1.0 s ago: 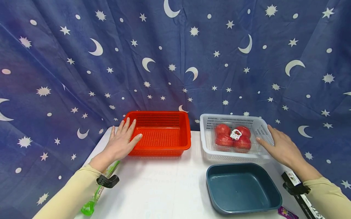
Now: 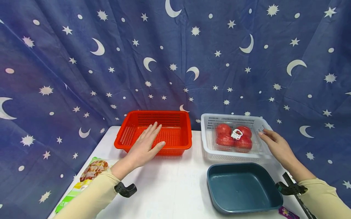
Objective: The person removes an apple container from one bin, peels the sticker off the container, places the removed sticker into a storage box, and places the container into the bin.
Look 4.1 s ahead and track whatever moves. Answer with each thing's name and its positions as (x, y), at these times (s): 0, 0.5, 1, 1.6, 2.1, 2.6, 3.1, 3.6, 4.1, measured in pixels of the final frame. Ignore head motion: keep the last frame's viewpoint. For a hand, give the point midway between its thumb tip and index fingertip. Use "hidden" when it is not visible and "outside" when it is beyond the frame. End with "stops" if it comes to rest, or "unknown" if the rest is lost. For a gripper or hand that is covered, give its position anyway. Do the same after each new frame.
left hand: (163, 134) (186, 146) (205, 155) (208, 150) (209, 146) stops
right hand: (261, 132) (257, 133) (257, 133) (255, 134) (255, 133) (254, 131) (253, 132) stops

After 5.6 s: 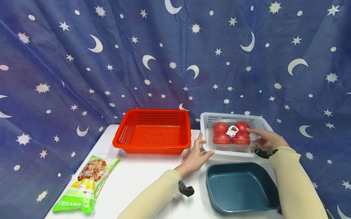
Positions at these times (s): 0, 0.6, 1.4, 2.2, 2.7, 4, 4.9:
clear plastic container of red apples: (232, 134) (232, 133) (232, 132) (236, 129) (239, 128) (239, 127) (237, 132)
white fruit label sticker: (232, 131) (231, 130) (231, 129) (236, 125) (239, 125) (240, 124) (239, 128)
right hand: (250, 132) (248, 129) (248, 128) (254, 125) (257, 124) (258, 126) (259, 128)

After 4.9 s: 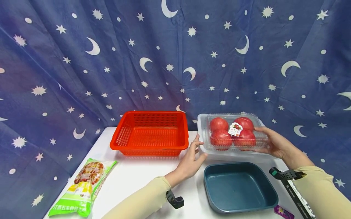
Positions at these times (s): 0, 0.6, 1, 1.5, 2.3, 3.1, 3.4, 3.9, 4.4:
clear plastic container of red apples: (234, 133) (227, 137) (222, 140) (219, 143) (212, 148) (200, 155) (194, 159) (186, 165) (177, 173)
white fruit label sticker: (235, 129) (229, 134) (224, 137) (221, 140) (214, 145) (201, 153) (195, 157) (187, 163) (179, 170)
left hand: (205, 149) (198, 136) (195, 135) (192, 137) (184, 140) (170, 147) (165, 151) (157, 156) (147, 164)
right hand: (254, 129) (248, 131) (244, 133) (239, 135) (232, 142) (221, 149) (217, 153) (210, 158) (202, 165)

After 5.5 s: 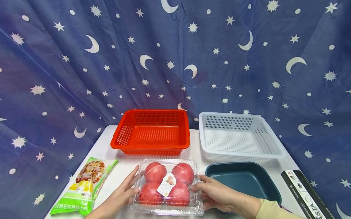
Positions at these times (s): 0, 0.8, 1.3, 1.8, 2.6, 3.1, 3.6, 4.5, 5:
left hand: (139, 176) (138, 174) (138, 175) (139, 181) (140, 186) stops
right hand: (189, 183) (185, 187) (185, 184) (190, 181) (187, 159) (172, 169) (166, 176) stops

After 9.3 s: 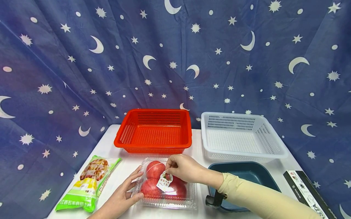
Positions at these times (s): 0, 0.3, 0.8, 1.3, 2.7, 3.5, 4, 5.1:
white fruit label sticker: (165, 181) (165, 181) (164, 181) (164, 181) (213, 163) (227, 176) (229, 183) (230, 184)
right hand: (167, 172) (167, 172) (167, 171) (167, 171) (218, 156) (231, 170) (233, 176) (234, 177)

